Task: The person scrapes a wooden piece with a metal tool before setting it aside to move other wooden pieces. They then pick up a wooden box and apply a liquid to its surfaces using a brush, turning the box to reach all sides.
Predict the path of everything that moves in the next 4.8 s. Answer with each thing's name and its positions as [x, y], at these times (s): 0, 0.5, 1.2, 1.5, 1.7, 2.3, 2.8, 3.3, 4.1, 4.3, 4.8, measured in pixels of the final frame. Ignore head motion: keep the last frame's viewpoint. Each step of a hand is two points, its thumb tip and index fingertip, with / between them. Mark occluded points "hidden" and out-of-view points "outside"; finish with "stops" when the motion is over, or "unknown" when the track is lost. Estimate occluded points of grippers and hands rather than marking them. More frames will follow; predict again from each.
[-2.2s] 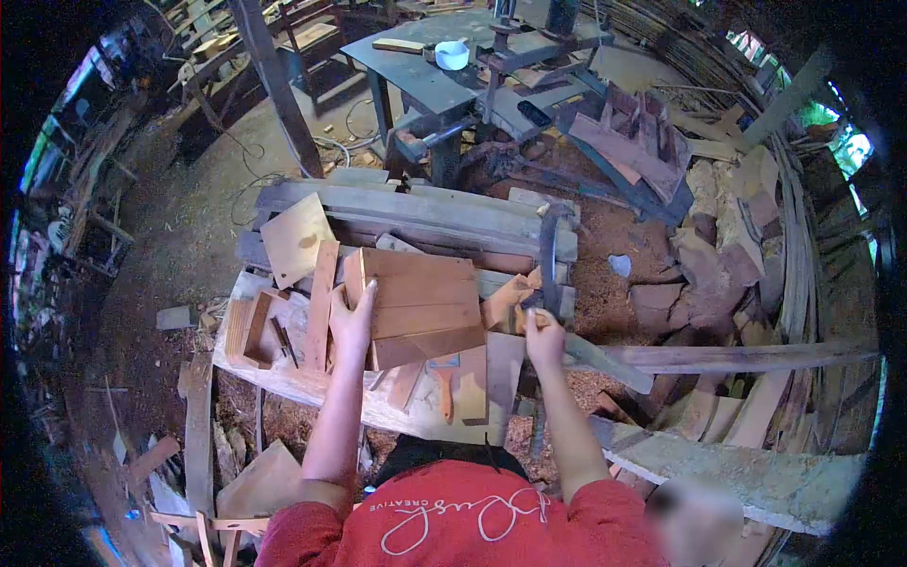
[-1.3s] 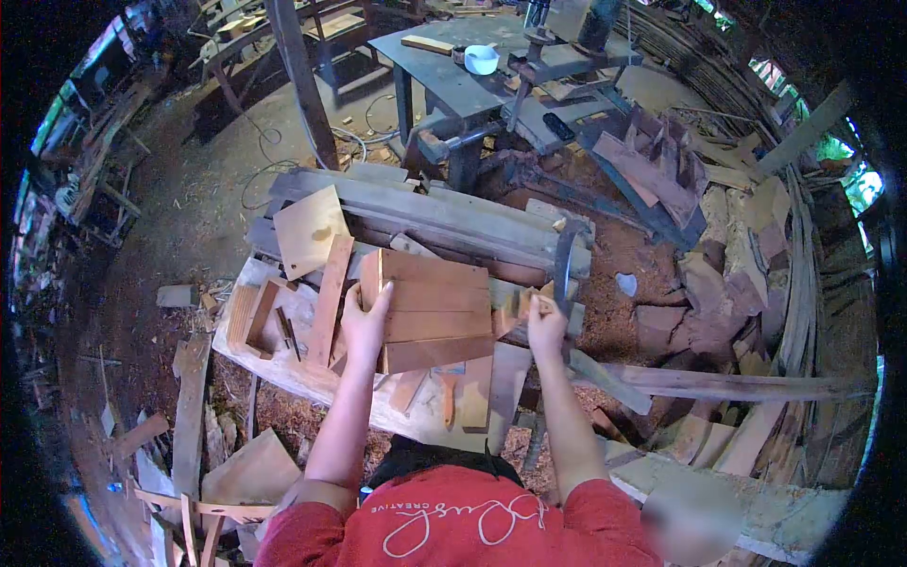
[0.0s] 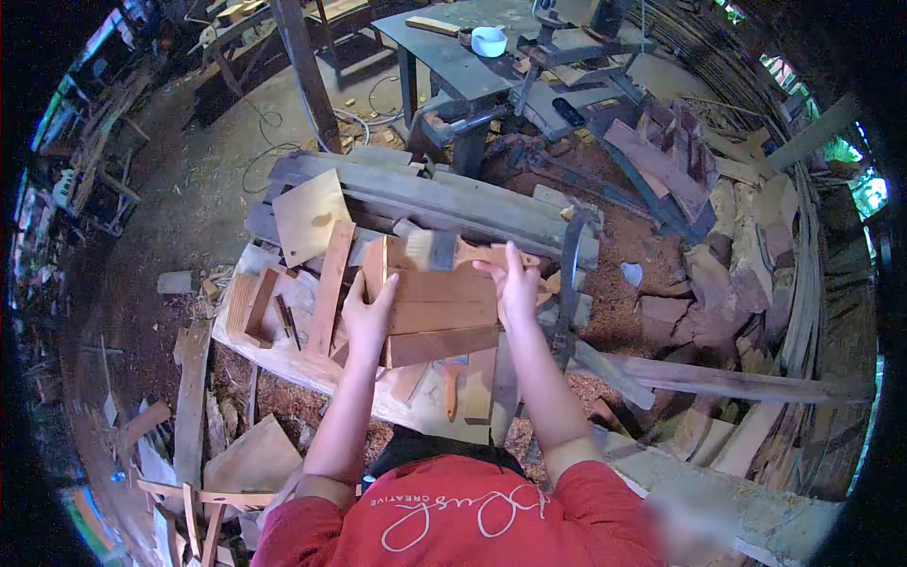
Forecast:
wide paintbrush with wooden handle: [462, 254] [522, 274] [504, 278] [503, 273] [451, 268] [535, 296] [454, 289] [523, 301] [488, 315] [526, 314] [460, 327]
right hand: [513, 247]/[498, 249] [523, 267]/[524, 270] [540, 275]/[528, 277] [500, 266]/[503, 266] [471, 261]/[468, 260] [543, 289]/[540, 295] [499, 283]/[484, 284] [525, 296]/[526, 297] [488, 303]/[485, 312] [515, 308]/[518, 312] [467, 316]/[458, 321]

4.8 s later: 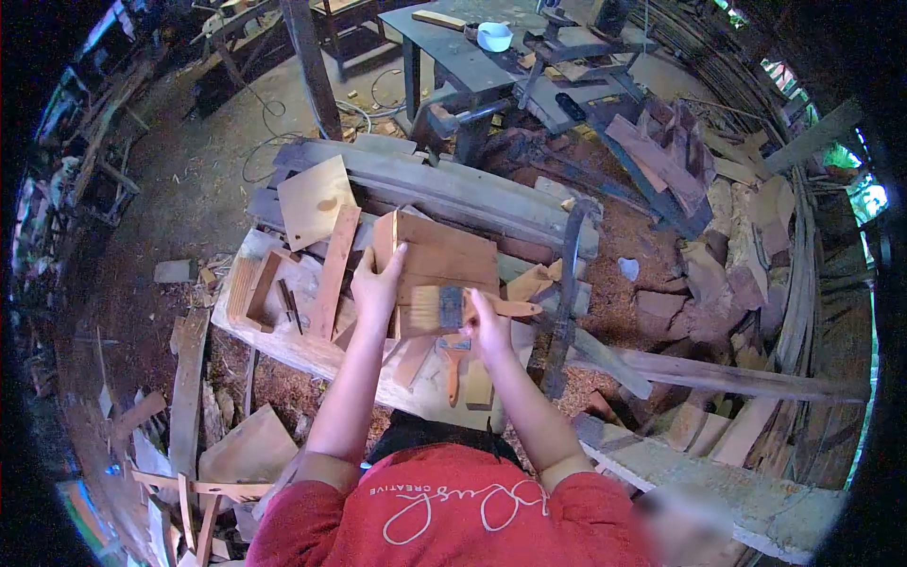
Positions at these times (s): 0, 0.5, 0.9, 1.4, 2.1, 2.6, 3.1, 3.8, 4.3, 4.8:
wide paintbrush with wooden handle: [468, 306] [508, 307] [466, 286] [512, 287] [520, 276] [454, 244] [522, 256] [486, 236] [524, 238] [536, 230]
right hand: [475, 295]/[466, 301] [502, 299]/[503, 299] [469, 275]/[463, 290] [503, 282]/[504, 284] [522, 262]/[518, 271] [458, 230]/[452, 236] [517, 243]/[517, 249] [491, 223]/[486, 233] [520, 229]/[522, 233] [532, 224]/[535, 224]

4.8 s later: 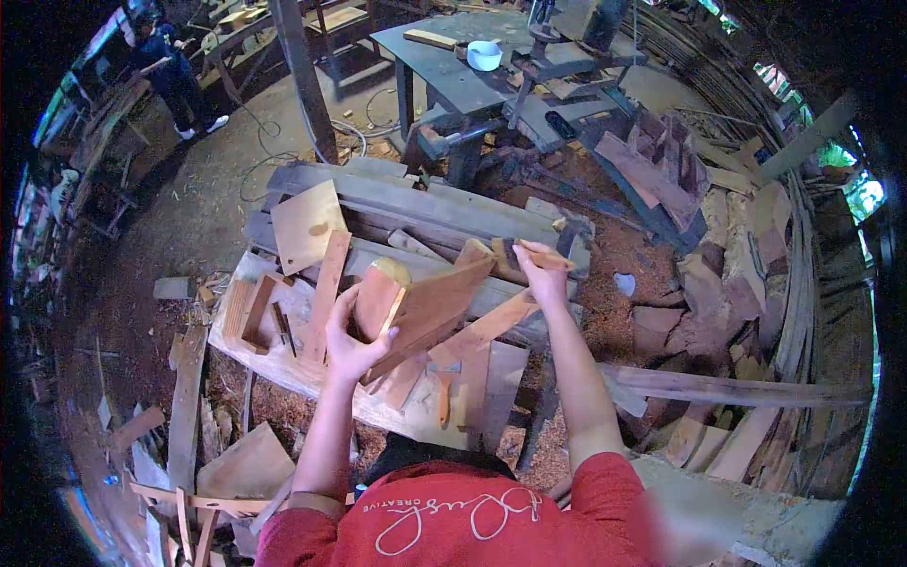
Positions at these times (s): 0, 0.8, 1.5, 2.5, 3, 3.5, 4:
wooden box: [422, 306] [432, 317] [456, 292] [458, 290] [456, 292] [460, 299] [445, 322]
wide paintbrush with wooden handle: [522, 255] [498, 293] [533, 277] [532, 274] [556, 281] [528, 281] [495, 319]
left hand: [395, 330]/[363, 289] [416, 336]/[375, 295] [437, 313]/[402, 272] [430, 309]/[395, 261] [428, 314]/[401, 265] [431, 325]/[410, 263] [423, 354]/[398, 257]
right hand: [517, 250]/[520, 249] [495, 289]/[501, 285] [525, 269]/[529, 268] [528, 263]/[529, 267] [558, 267]/[555, 277] [534, 265]/[528, 275] [496, 305]/[494, 313]

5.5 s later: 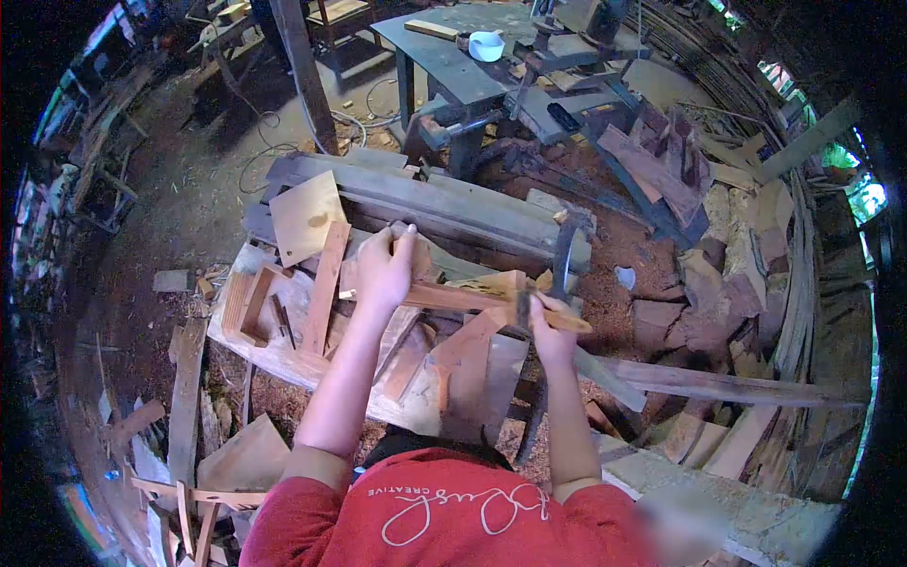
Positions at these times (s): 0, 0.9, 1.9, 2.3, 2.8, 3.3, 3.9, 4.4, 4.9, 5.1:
wooden box: [439, 293] [450, 288] [447, 276] [442, 266] [429, 296] [426, 292] stops
wide paintbrush with wooden handle: [536, 312] [536, 300] [550, 293] [550, 273] [496, 282] [505, 289] [449, 295] [465, 305] [519, 326] [496, 318]
left hand: [412, 231]/[404, 249] [434, 220]/[418, 240] [427, 218]/[403, 212] [433, 255]/[392, 201] [410, 270]/[364, 240] [399, 263]/[351, 235] [402, 257]/[352, 232] [397, 258]/[348, 237] [395, 256]/[345, 238] [393, 256]/[344, 243]
right hand: [536, 300]/[537, 294] [539, 285]/[539, 285] [553, 283]/[552, 281] [552, 267]/[553, 263] [491, 269]/[495, 267] [505, 276]/[505, 272] [453, 287]/[448, 282] [453, 296]/[456, 288] [513, 316]/[511, 319] [486, 313]/[487, 313]

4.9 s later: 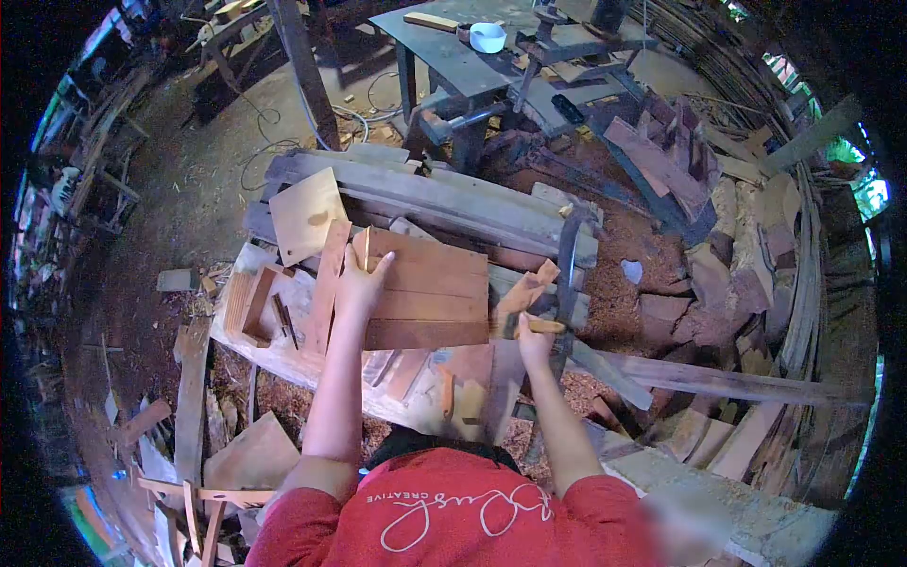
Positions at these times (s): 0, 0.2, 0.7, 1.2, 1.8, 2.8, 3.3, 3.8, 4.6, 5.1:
wooden box: [425, 291] [424, 290] [423, 287] [426, 285] [430, 291] [426, 290] [438, 287] [458, 289] [469, 288] [471, 293]
wide paintbrush with wooden handle: [524, 325] [501, 318] [505, 336] [437, 338] [529, 341] [500, 278] [512, 272] [572, 267] [543, 294] [591, 293]
left hand: [395, 257]/[344, 238] [393, 257]/[343, 244] [395, 254]/[344, 236] [396, 256]/[350, 240] [398, 260]/[356, 244] [364, 262]/[384, 276] [374, 266]/[370, 256] [463, 325]/[431, 266] [471, 314]/[450, 259] [468, 319]/[451, 262]
right hand: [518, 315]/[516, 318] [490, 313]/[491, 313] [505, 327]/[501, 329] [440, 329]/[439, 319] [527, 331]/[530, 327] [490, 287]/[499, 260] [506, 268]/[512, 250] [577, 264]/[577, 255] [555, 283]/[546, 276] [584, 287]/[586, 285]

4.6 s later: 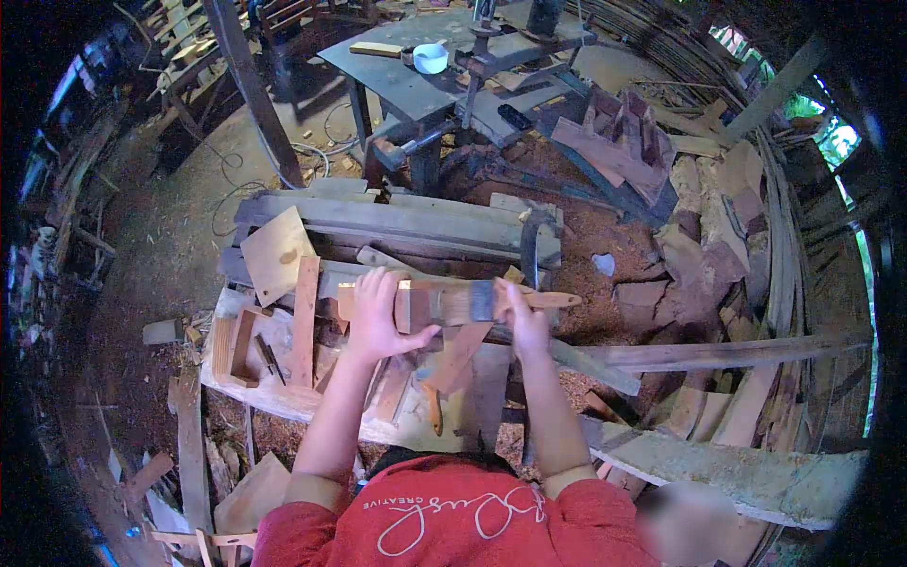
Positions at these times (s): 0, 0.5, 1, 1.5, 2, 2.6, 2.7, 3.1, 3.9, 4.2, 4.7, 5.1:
wooden box: [428, 303] [430, 307] [429, 308] [442, 307] [441, 306] [443, 277] [434, 293] [410, 292] [402, 299] [399, 305] [393, 310] [392, 310]
wide paintbrush with wooden handle: [503, 299] [552, 291] [537, 301] [565, 301] [554, 312] [542, 294] [527, 298] [447, 332] [408, 374] [450, 317] [415, 327] [453, 345]
left hand: [434, 327]/[406, 278] [432, 332]/[408, 282] [432, 333]/[408, 283] [442, 337]/[419, 286] [443, 330]/[419, 280] [437, 283]/[404, 210] [440, 279]/[402, 213] [447, 277]/[425, 219] [433, 266]/[401, 218] [377, 263]/[335, 245] [366, 275]/[320, 267] [363, 268]/[319, 263]
right hand: [513, 286]/[504, 282] [545, 286]/[547, 284] [542, 293]/[538, 295] [556, 295]/[561, 299] [563, 302]/[559, 305] [547, 292]/[544, 289] [532, 293]/[529, 290] [447, 325]/[447, 331] [409, 370]/[405, 360] [455, 313]/[453, 309] [425, 317]/[417, 322] [452, 339]/[454, 335]

